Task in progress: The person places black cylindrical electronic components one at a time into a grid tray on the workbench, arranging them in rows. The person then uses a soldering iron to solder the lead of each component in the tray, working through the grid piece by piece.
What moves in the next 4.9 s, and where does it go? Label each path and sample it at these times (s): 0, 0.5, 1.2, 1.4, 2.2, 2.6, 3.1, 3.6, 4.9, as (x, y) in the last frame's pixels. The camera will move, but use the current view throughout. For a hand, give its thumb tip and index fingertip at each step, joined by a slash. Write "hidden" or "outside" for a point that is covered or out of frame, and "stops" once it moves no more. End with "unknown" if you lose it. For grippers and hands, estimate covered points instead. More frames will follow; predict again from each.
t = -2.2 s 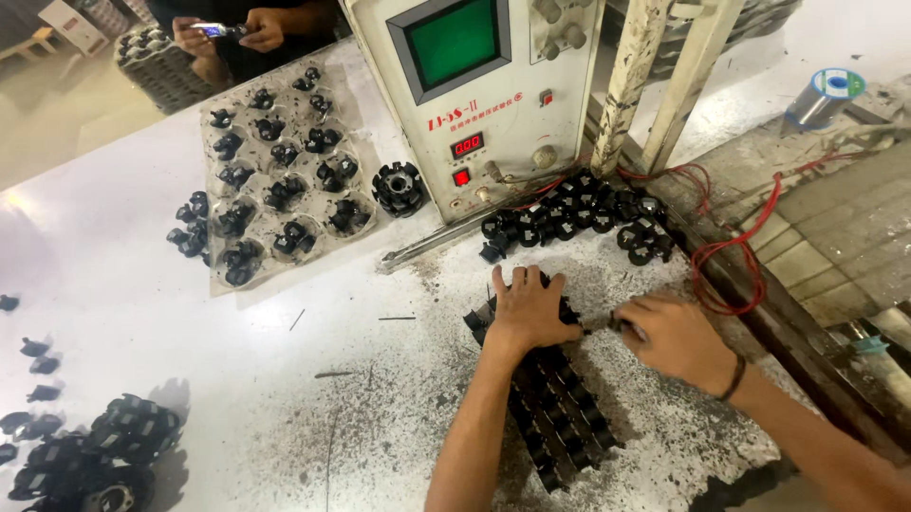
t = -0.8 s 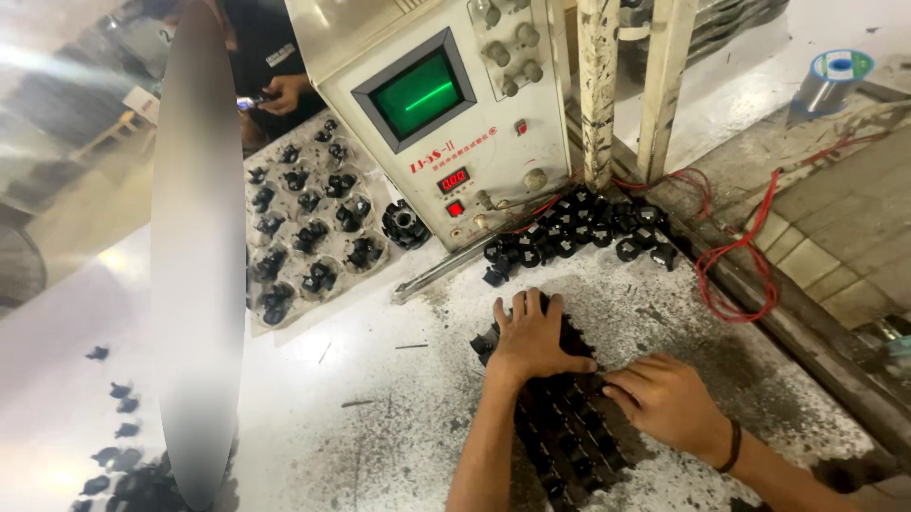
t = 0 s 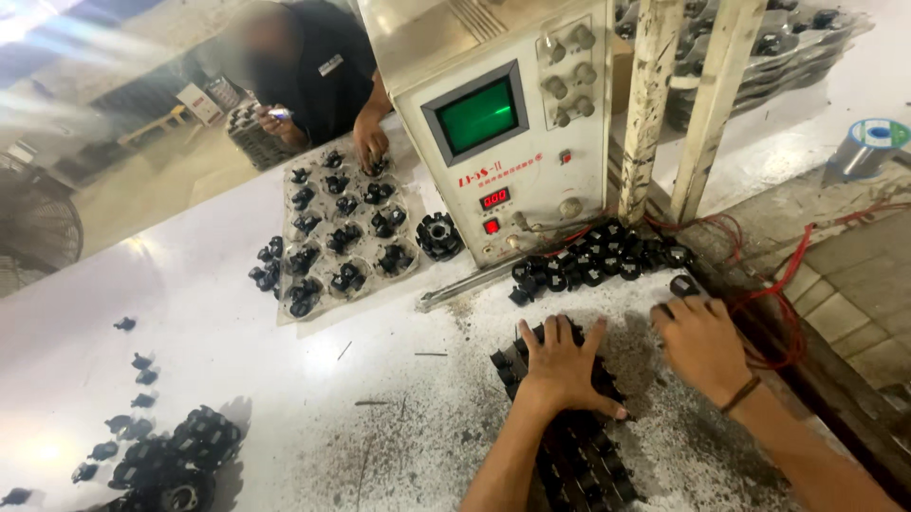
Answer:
black cylindrical component: (662, 311) (648, 331) (692, 342) (692, 342) (667, 376) (640, 439) (636, 455) hidden hidden
black cylindrical component: (683, 286) (683, 286) (683, 286) (683, 286) (683, 286) (683, 286) (683, 286) (673, 332) hidden
left hand: (624, 421)/(596, 315) (607, 412)/(586, 341) (615, 408)/(615, 409) (612, 408)/(615, 407) (622, 426)/(626, 419) (618, 427)/(617, 428) (618, 443)/(617, 437) (626, 469)/(623, 456) (573, 333)/(574, 324)
right hand: (667, 334)/(654, 310) (654, 346)/(641, 326) (645, 441)/(636, 411) (650, 427)/(644, 400) (683, 407)/(652, 361) (648, 441)/(643, 429) (641, 476)/(645, 467) (646, 336)/(662, 317) (632, 312)/(630, 302)

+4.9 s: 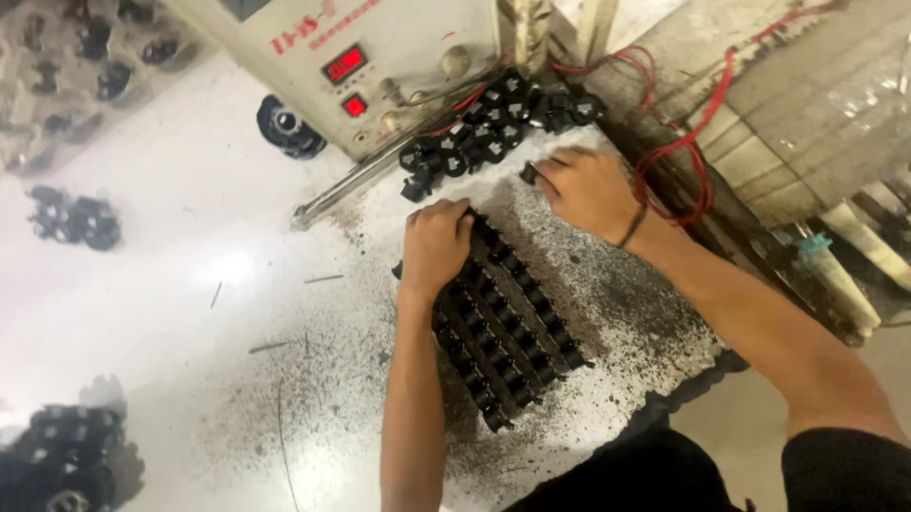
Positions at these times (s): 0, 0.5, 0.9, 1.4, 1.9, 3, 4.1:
black cylindrical component: (530, 174) (503, 205) hidden hidden hidden hidden hidden
black cylindrical component: hidden (508, 163) (523, 219) (547, 215) hidden hidden hidden
black cylindrical component: hidden hidden hidden hidden (516, 120) (553, 207) (544, 248)
left hand: (473, 211)/(473, 199) (489, 215)/(486, 189) (510, 199)/(517, 188) (518, 214)/(522, 190) (518, 217)/(516, 186) (527, 254)/(511, 182) (528, 256)/(529, 248)
right hand: (534, 175)/(530, 163) (525, 163)/(501, 150) (526, 226)/(533, 220) (555, 223)/(553, 211) (520, 133)/(506, 115) (566, 220)/(567, 205) (550, 232)/(559, 226)

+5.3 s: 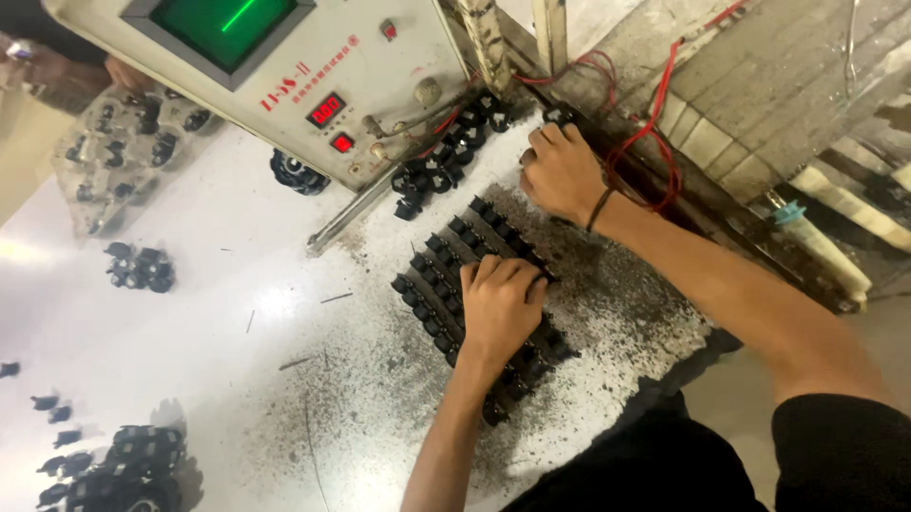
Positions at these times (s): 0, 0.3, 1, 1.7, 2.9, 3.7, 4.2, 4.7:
black cylindrical component: (530, 161) (584, 290) hidden hidden hidden hidden hidden hidden
black cylindrical component: (557, 115) (557, 115) (567, 163) (608, 252) hidden hidden hidden hidden
left hand: (537, 278)/(533, 273) (547, 282)/(544, 277) (558, 297)/(554, 293) (556, 301)/(556, 290) (578, 312)/(574, 308) (532, 316)/(528, 304) (306, 391)/(304, 387) (412, 375)/(408, 372)
right hand: (518, 174)/(529, 158) (584, 297)/(587, 284) (586, 184)/(581, 174) (618, 272)/(599, 251) (573, 202)/(575, 195) (617, 330)/(621, 307) (666, 263)/(682, 245) outside

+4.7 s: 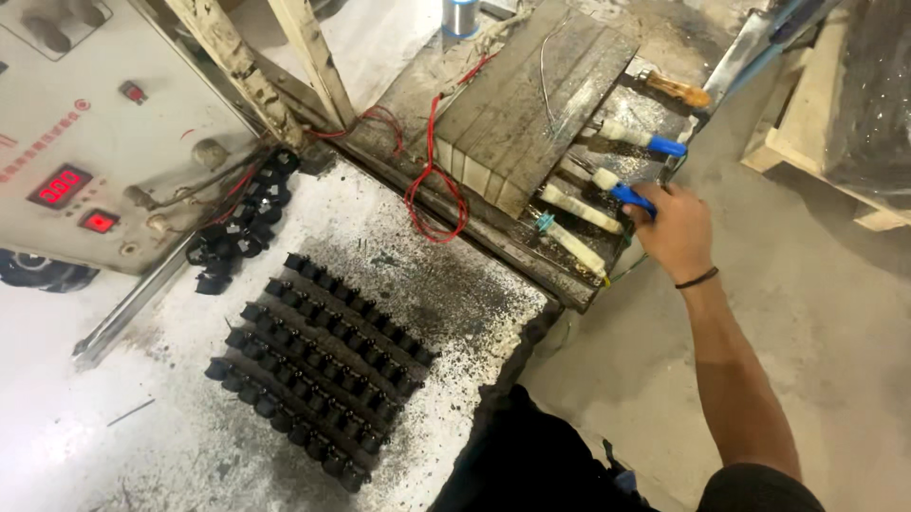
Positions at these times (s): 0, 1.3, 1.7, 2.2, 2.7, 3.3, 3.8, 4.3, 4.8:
soldering iron with blue handle: (615, 186) hidden (557, 317) (456, 343) (601, 362) (571, 360) (563, 361) (520, 365) (558, 340)
thin silver solder wire: hidden hidden hidden hidden (381, 476) (400, 483) stops
left hand: (262, 473)/(257, 471) (519, 418)/(521, 410) (545, 368)/(551, 354) (461, 383)/(466, 362) (440, 393)/(435, 362) (461, 405)/(451, 382) (463, 398)/(453, 382) (453, 388)/(440, 368) (447, 390)/(436, 368)
right hand: (623, 205)/(632, 186) (588, 181)/(589, 153) (556, 304)/(559, 265) (525, 328)/(482, 297) (623, 372)/(610, 342) (592, 372)/(585, 338) (582, 367)/(577, 331) (557, 372)/(539, 347) (583, 343)/(577, 317)

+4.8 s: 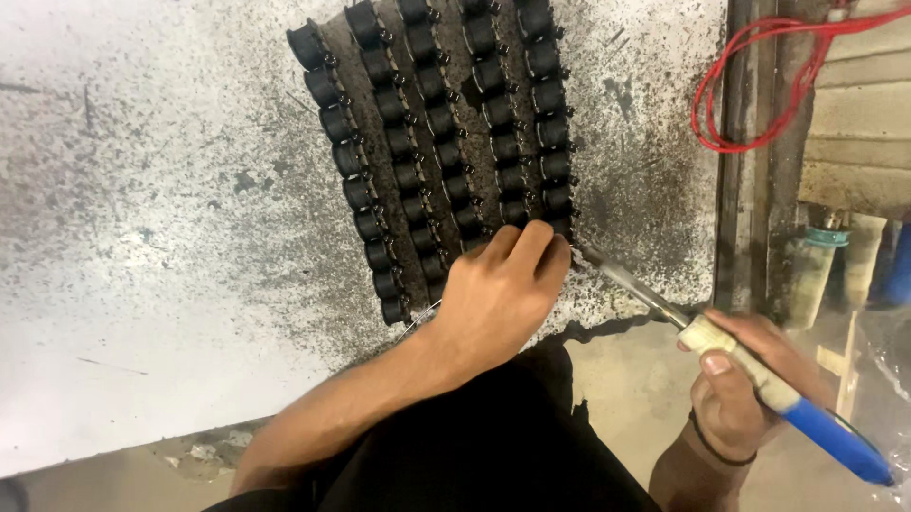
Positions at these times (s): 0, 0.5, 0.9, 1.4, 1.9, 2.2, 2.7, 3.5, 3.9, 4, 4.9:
soldering iron with blue handle: (737, 364) (711, 377) (747, 340) (731, 349) (749, 307) (744, 305) (768, 288) (713, 278) (753, 219) (753, 222) (757, 216)
thin silver solder wire: (424, 313) (436, 306) (428, 317) (415, 336) (394, 366) hidden hidden (389, 359) (390, 325) (390, 306) (405, 309)
left hand: (537, 273)/(548, 246) (550, 280)/(563, 254) (556, 234)/(576, 194) (540, 254)/(550, 231) (554, 166)/(576, 129) (536, 213)/(544, 197) (530, 214)/(560, 186) (545, 187)/(553, 173) (563, 149)/(612, 111) (547, 84)/(574, 54) (531, 131)/(541, 120)
right hand: (716, 359)/(727, 324) (678, 362)/(693, 333) (731, 330)/(778, 308) (683, 331)/(711, 304) (734, 296)/(773, 274) (726, 291)/(775, 268) (726, 267)/(753, 228) (676, 265)/(710, 220) (744, 204)/(732, 181) (740, 217)/(747, 191) (725, 197)/(737, 167)

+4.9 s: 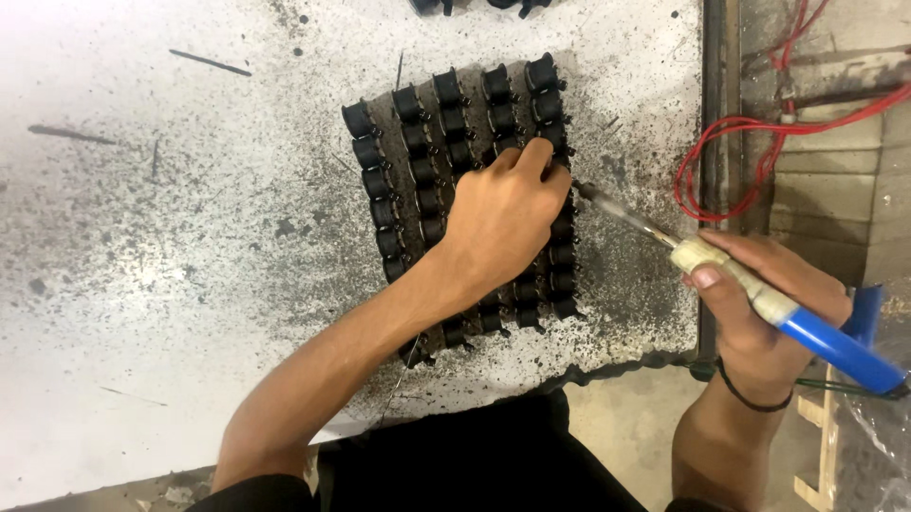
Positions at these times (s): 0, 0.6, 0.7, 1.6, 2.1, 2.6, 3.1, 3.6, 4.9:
left hand: (535, 194)/(544, 186) (543, 197)/(559, 185) (544, 198)/(561, 182) (533, 195)/(545, 183) (538, 189)/(550, 181) (541, 188)/(557, 177) (536, 178)/(549, 168) (535, 182)/(543, 176) (536, 181)/(544, 178)
right hand: (703, 263)/(713, 238) (688, 254)/(707, 222) (683, 260)/(705, 228) (703, 255)/(713, 223) (706, 261)/(715, 230) (709, 259)/(719, 232) (702, 262)/(713, 233) (696, 258)/(712, 229) (693, 256)/(711, 223)

